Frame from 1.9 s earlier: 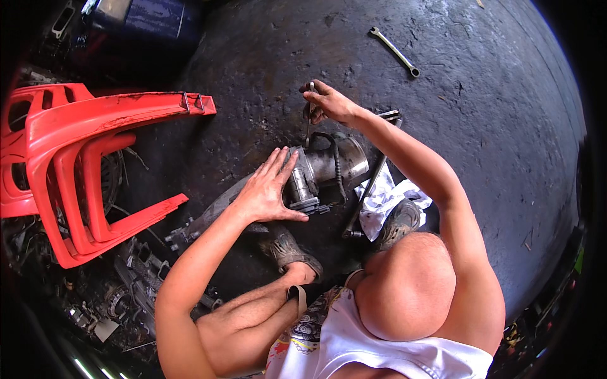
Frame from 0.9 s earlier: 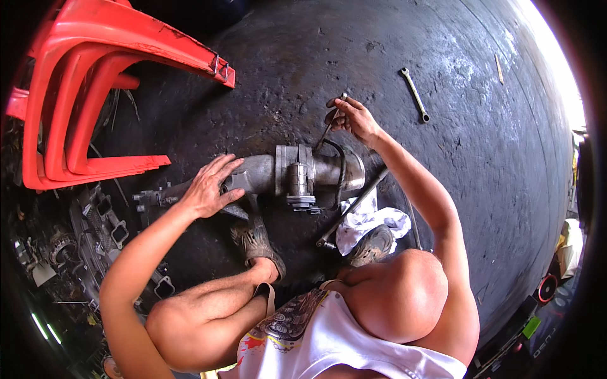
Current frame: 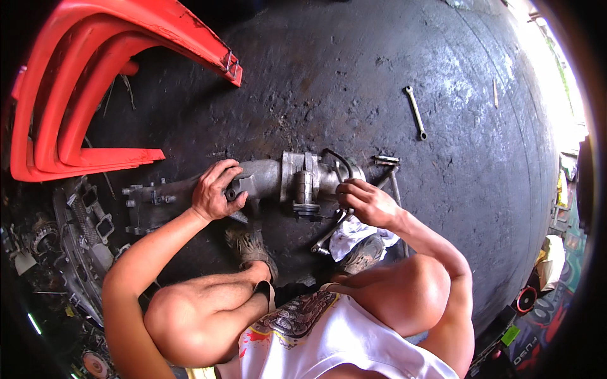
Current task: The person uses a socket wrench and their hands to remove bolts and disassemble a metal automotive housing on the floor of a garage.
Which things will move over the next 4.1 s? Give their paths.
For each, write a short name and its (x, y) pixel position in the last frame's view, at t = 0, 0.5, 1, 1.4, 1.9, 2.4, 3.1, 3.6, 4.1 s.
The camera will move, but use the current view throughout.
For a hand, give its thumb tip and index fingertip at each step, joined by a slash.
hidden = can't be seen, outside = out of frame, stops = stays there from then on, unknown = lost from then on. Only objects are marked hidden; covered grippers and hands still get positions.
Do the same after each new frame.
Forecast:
small steel wrench: (339, 174) (363, 146) (384, 121) stops
grey metal intake housing: (261, 182) (251, 182) (234, 188) (221, 186) (219, 185) (218, 186) (212, 185) (217, 184) (221, 187)
left hand: (247, 193)/(238, 169) (251, 185)/(241, 165) (259, 183)/(245, 165) stops
right hand: (352, 206)/(341, 196) (338, 156)/(339, 147) (332, 147)/(339, 149) (336, 147)/(340, 145) (334, 149)/(337, 149) stops

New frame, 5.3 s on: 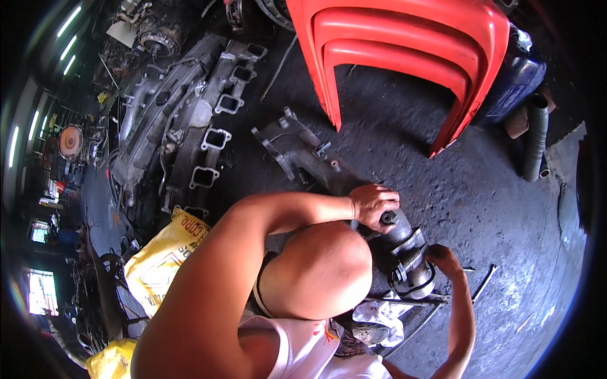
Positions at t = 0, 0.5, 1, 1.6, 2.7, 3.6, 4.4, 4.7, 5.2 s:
grey metal intake housing: (370, 204) (373, 198) (392, 225) hidden (387, 218) (391, 225) stops
right hand: (426, 257)/(427, 254) (427, 260)/(430, 254) (412, 250)/(413, 246) (410, 244)/(411, 242) (409, 238)/(410, 240) (414, 247)/(415, 248) (414, 252)/(417, 247) (415, 243)/(415, 244) (413, 251)/(414, 246)

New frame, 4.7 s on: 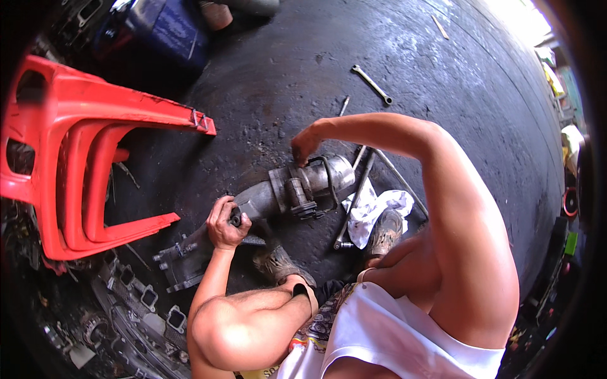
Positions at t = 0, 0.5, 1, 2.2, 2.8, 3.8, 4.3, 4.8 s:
right hand: (297, 168)/(301, 166) (305, 171)/(304, 165) (305, 171)/(303, 164) (308, 170)/(308, 166) (307, 168)/(305, 163) (308, 169)/(304, 162) (320, 166)/(318, 158) (349, 134)/(342, 130)

